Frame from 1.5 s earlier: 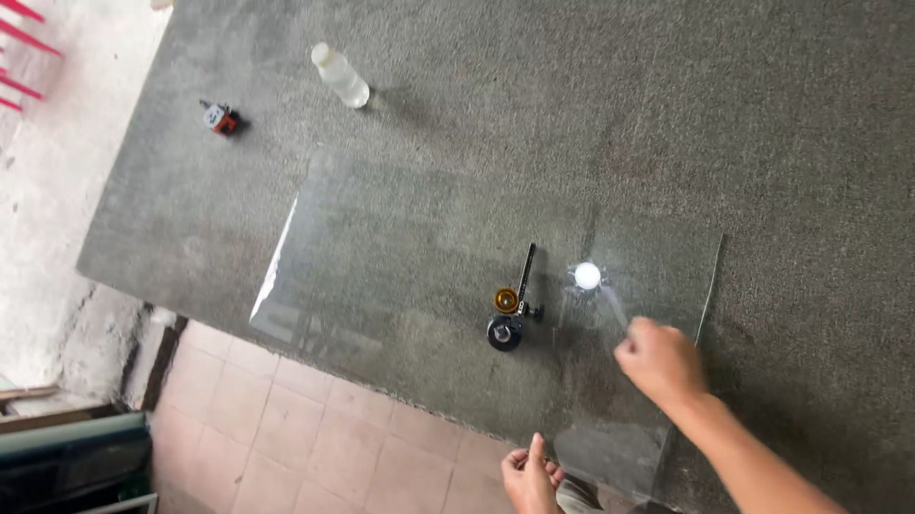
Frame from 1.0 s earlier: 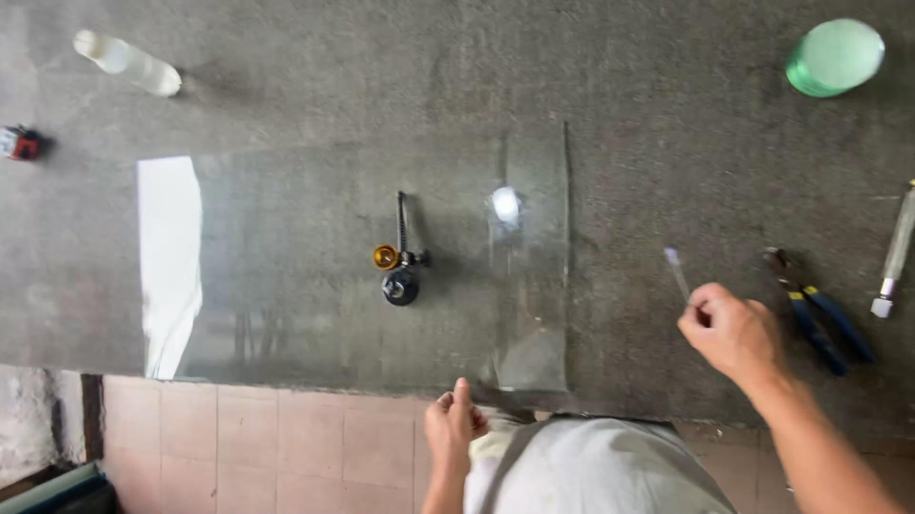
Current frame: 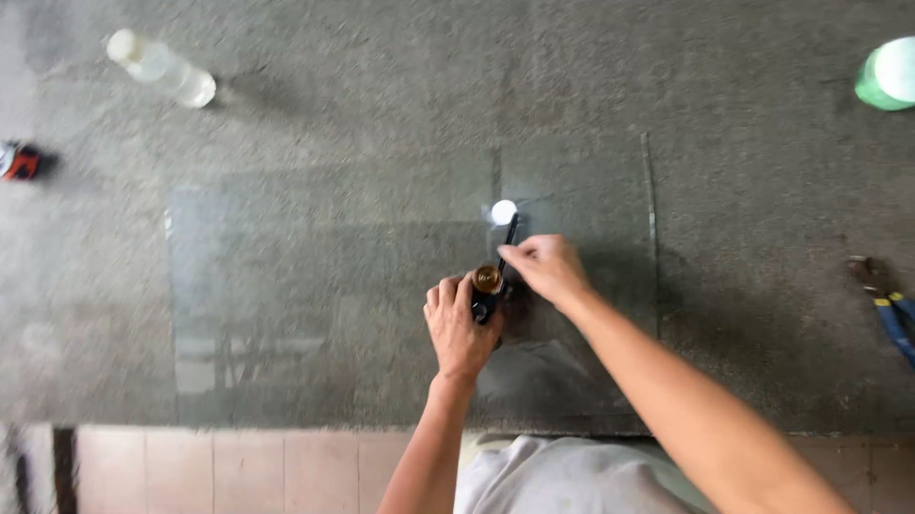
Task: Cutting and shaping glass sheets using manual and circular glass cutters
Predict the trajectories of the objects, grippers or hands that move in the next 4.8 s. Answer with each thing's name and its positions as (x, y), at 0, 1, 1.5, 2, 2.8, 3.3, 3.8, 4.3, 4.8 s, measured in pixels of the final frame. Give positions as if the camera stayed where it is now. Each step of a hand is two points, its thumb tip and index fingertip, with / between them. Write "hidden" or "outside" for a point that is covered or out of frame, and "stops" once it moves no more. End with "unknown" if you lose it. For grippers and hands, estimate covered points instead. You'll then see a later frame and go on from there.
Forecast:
black circular glass cutter with orange knob: (490, 281) (629, 203) (626, 213) (638, 227) (653, 214) (653, 175) (640, 153) (640, 155) (654, 206)
left hand: (501, 315)/(475, 276) (609, 205)/(615, 150) (631, 179)/(602, 147) (604, 169)/(601, 150) (613, 167)/(597, 147) (623, 170)/(607, 145) (619, 169)/(604, 141) (620, 169)/(604, 142) (618, 179)/(605, 146)
right hand: (505, 251)/(518, 266) (699, 172)/(689, 183) (711, 191)/(714, 194) (740, 198)/(737, 205) (737, 187)/(741, 188) (725, 111)/(728, 111) (640, 68)/(637, 62) (640, 65)/(636, 62) (734, 183)/(733, 183)

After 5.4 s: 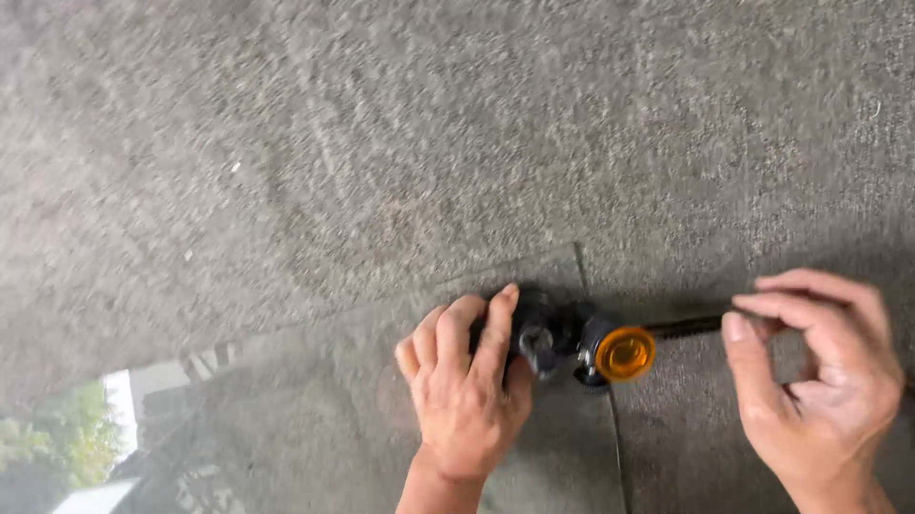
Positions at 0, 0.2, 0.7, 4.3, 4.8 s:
black circular glass cutter with orange knob: (603, 346) (584, 348) (537, 346) (783, 365) (783, 365)
left hand: (516, 354)/(508, 292) (539, 366)/(508, 294) (531, 369)/(501, 297) outside outside
right hand: (731, 314)/(739, 305) (616, 379)/(617, 350) (510, 376)/(537, 353) outside unknown

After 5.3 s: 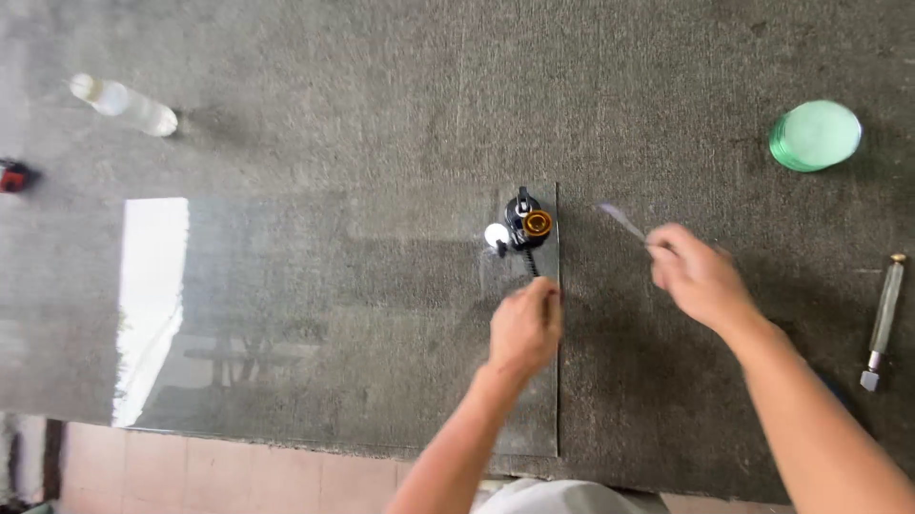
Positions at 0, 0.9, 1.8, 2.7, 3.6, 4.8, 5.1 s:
black circular glass cutter with orange knob: (528, 228) (500, 212) (502, 194) (502, 209) (446, 232) (555, 211) (538, 232)
thin oil swab with purple tip: (629, 226) (549, 195) (520, 243) (586, 225) (423, 308) stops
left hand: (554, 297)/(554, 303) (450, 252)/(450, 245) (454, 226)/(457, 216) (452, 254)/(450, 241) (330, 256)/(296, 253) stops
right hand: (660, 255)/(653, 254) (572, 196)/(565, 204) (522, 263)/(527, 273) (596, 255)/(593, 260) (461, 227)/(477, 228) (580, 223)/(594, 233) (547, 257)/(560, 286)

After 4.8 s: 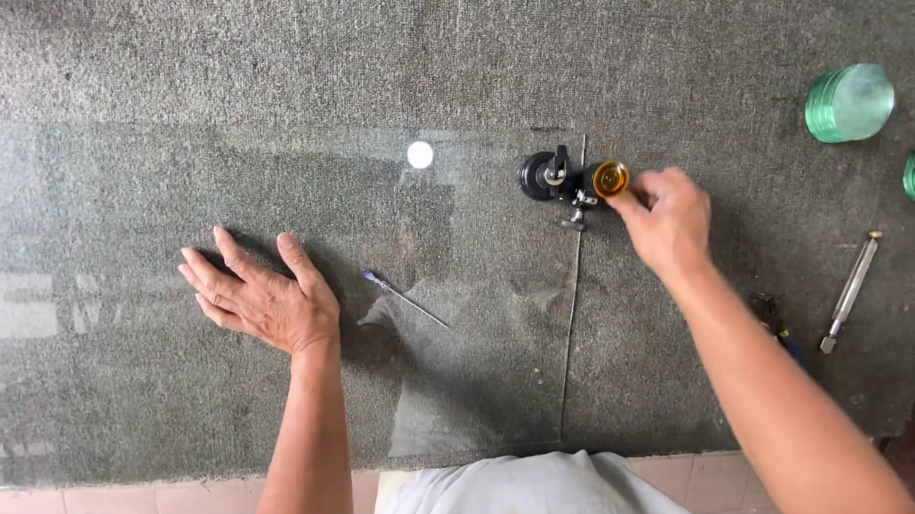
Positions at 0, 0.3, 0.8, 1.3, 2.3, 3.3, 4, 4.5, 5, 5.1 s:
black circular glass cutter with orange knob: (586, 180) (564, 207) (521, 188) (516, 170) (532, 145) (541, 138) (544, 145) (517, 179) (310, 290) (338, 293)
pen-style glass cutter with brass end: (852, 291) (852, 291) (852, 291) (852, 291) (852, 291) (852, 291) (852, 291) (852, 291) (851, 243) (765, 226)
left hand: (287, 237)/(220, 232) (279, 239)/(220, 232) (281, 237)/(216, 228) (284, 235)/(217, 228) (292, 237)/(222, 230) (289, 236)/(214, 231) (497, 124)/(534, 100) (492, 170)/(485, 169) (334, 310)/(346, 331) (357, 319)/(368, 335)
right hand: (608, 195)/(625, 208) (565, 234)/(579, 269) (504, 201)/(475, 253) (502, 163)/(451, 209) (482, 118)/(422, 160) (508, 112)/(548, 63) (554, 182)/(563, 153) (724, 221)/(737, 213) (811, 276)/(817, 261) (769, 272)/(776, 258)

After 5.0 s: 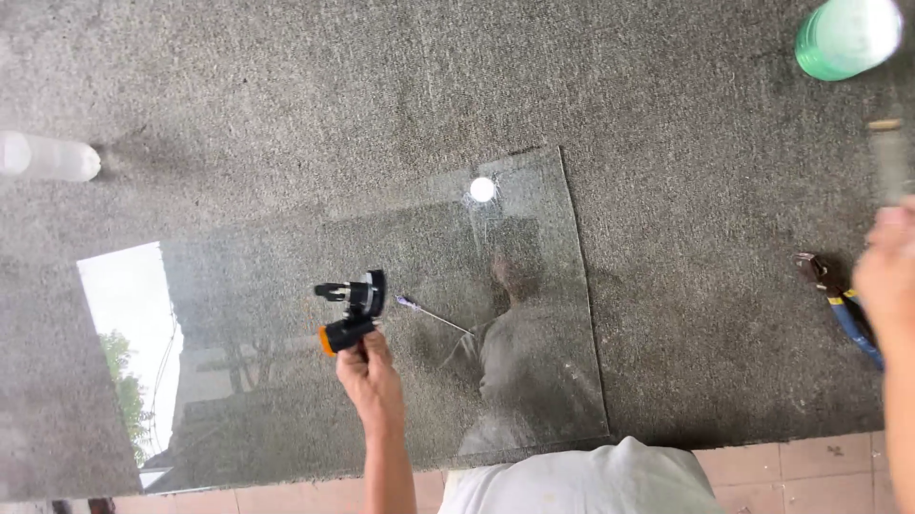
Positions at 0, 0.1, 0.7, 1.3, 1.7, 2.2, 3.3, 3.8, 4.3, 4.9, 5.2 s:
black circular glass cutter with orange knob: (353, 314) (374, 314) (464, 305) (539, 290) (576, 306) (580, 321) (596, 326) (593, 325) (594, 325) (586, 284) (578, 269)
pen-style glass cutter with brass end: (892, 171) (781, 177) (574, 205) (746, 190) stops
left hand: (372, 328)/(385, 343) (390, 332)/(403, 345) (457, 325)/(470, 351) (535, 318)/(536, 322) (610, 331)/(598, 339) (561, 334)/(536, 262) (590, 346)/(587, 300) (581, 345)/(574, 298) (585, 343)/(576, 306) (551, 296)/(545, 249) (548, 283)/(533, 237)
right hand: (851, 218)/(855, 201) (796, 224)/(801, 207) (595, 214)/(606, 214) (697, 241)/(707, 233) (605, 356)/(588, 333) (623, 345)/(612, 352) (640, 343)/(619, 342) (640, 344)/(615, 349) (645, 351)/(618, 342) (635, 298)/(623, 289) (640, 265)/(635, 263)

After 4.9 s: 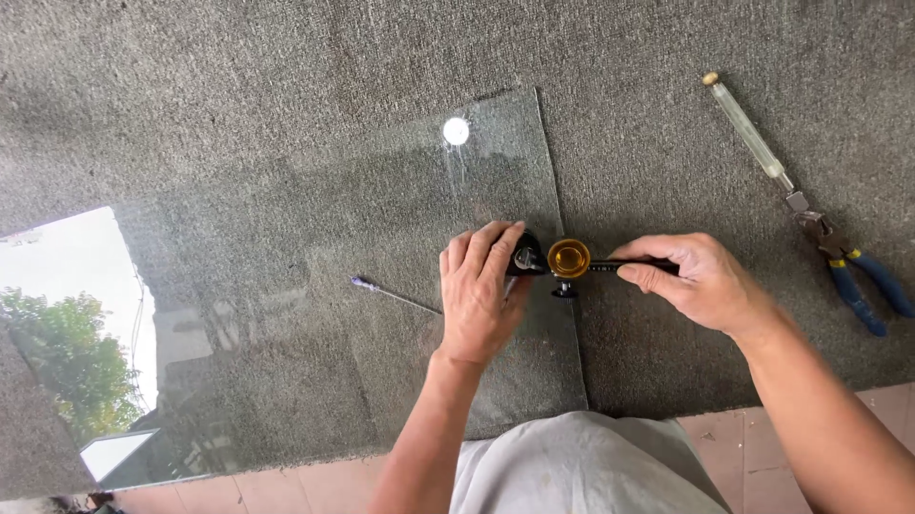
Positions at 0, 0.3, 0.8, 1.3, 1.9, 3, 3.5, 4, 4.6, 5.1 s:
black circular glass cutter with orange knob: (566, 260) (557, 240) (558, 238) (562, 244) (546, 207) (571, 243) (568, 238) (526, 238) stops
left hand: (528, 277)/(519, 225) (524, 259)/(506, 208) (519, 251)/(506, 208) (537, 249)/(502, 203) (520, 234)/(510, 201) (517, 237)/(508, 203) (522, 249)/(507, 204) (522, 244)/(502, 205) (526, 257)/(503, 203) (523, 258)/(505, 206)
right hand: (621, 275)/(608, 264) (628, 237)/(622, 233) (646, 215)/(637, 218) (653, 221)/(650, 216) (590, 114)/(588, 100) (675, 217)/(671, 217) (656, 222)/(651, 225) (517, 248)/(524, 221) (501, 243)/(522, 233) (508, 235)/(532, 239)

